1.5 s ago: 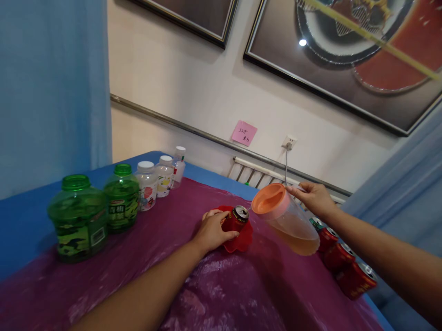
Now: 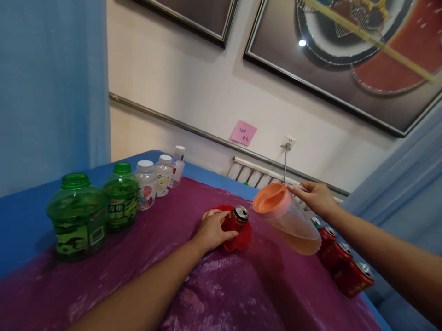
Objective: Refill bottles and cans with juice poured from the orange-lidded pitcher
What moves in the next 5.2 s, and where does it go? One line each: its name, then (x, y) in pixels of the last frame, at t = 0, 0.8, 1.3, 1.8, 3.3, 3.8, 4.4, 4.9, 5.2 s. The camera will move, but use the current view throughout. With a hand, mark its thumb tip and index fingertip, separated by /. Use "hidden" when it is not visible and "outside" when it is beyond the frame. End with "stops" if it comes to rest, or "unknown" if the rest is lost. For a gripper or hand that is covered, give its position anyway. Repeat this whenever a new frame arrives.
red can with black rim: (235, 221) (236, 222) (236, 221) (236, 221) (237, 221) (239, 215) (244, 210) (257, 212) (266, 215)
orange-lidded pitcher: (287, 219) (287, 220) (286, 220) (286, 220) (279, 221) (277, 216) (275, 212) (281, 208) (281, 208)
left hand: (237, 235)/(231, 216) (237, 236)/(231, 216) (237, 236)/(230, 215) (236, 235)/(230, 215) (237, 236)/(231, 216) (234, 229)/(230, 209) (233, 225)/(227, 206) (239, 228)/(232, 209) (239, 229)/(235, 210)

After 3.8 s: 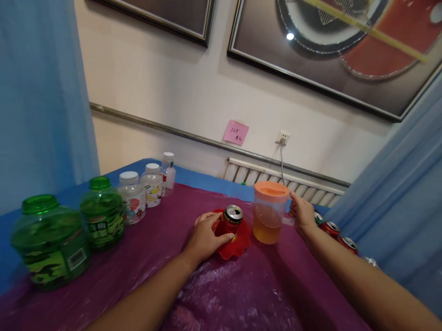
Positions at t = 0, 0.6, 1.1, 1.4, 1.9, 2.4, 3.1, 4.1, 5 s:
red can with black rim: (230, 223) (226, 221) (233, 225) (237, 227) (340, 277) (387, 297) (392, 302) stops
left hand: (230, 236)/(225, 214) (229, 232)/(222, 212) (235, 235)/(227, 215) (235, 236)/(230, 215) (236, 223)/(234, 210) (235, 221)/(233, 211) (234, 227)/(235, 217) (222, 207)/(224, 197) (218, 232)/(214, 227)

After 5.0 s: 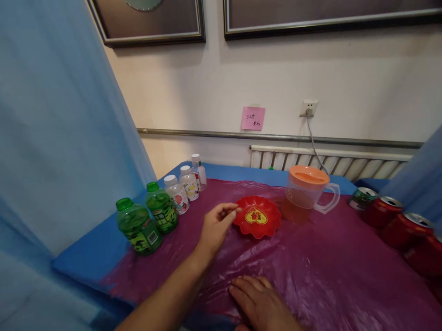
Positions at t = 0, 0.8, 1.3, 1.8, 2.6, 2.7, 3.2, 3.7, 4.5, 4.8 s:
orange-lidded pitcher: (304, 194) (304, 194) (304, 194) (304, 194) (304, 194) (304, 194) (299, 189) (305, 189) (300, 182) (302, 181)
green plastic bottle: (138, 227) (138, 227) (163, 212) (189, 197) (250, 196) (251, 197) (252, 198) (255, 198) (258, 200) (258, 200)
left hand: (238, 212)/(235, 209) (146, 229)/(108, 225) unknown
right hand: outside/(227, 293) (288, 277)/(281, 278) (285, 265)/(285, 277) (285, 265)/(286, 279) (302, 258)/(293, 256) (316, 248)/(311, 237) (328, 178)/(325, 190) (328, 159)/(339, 175) (303, 142)/(328, 155) (301, 143)/(327, 152)

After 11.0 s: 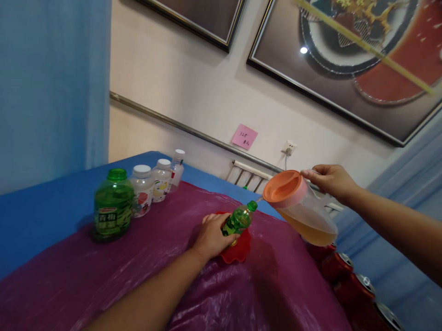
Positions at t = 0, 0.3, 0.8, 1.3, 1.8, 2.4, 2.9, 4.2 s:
orange-lidded pitcher: (299, 208) (299, 208) (298, 209) (298, 209) (297, 209) (289, 218) (286, 234) (309, 224)
green plastic bottle: (238, 221) (238, 221) (238, 222) (238, 221) (239, 221) (238, 221) (234, 221) (285, 265)
left hand: (236, 236)/(234, 217) (237, 236)/(234, 218) (236, 237)/(234, 218) (236, 237)/(235, 218) (237, 236)/(235, 218) (235, 237)/(234, 217) (236, 229)/(231, 212) (255, 260)/(252, 229)
right hand: (297, 173)/(317, 183) (298, 173)/(318, 183) (298, 174)/(314, 185) (297, 174)/(315, 184) (297, 174)/(313, 185) (299, 184)/(312, 198) (314, 221)/(315, 238) (274, 284)/(286, 256)

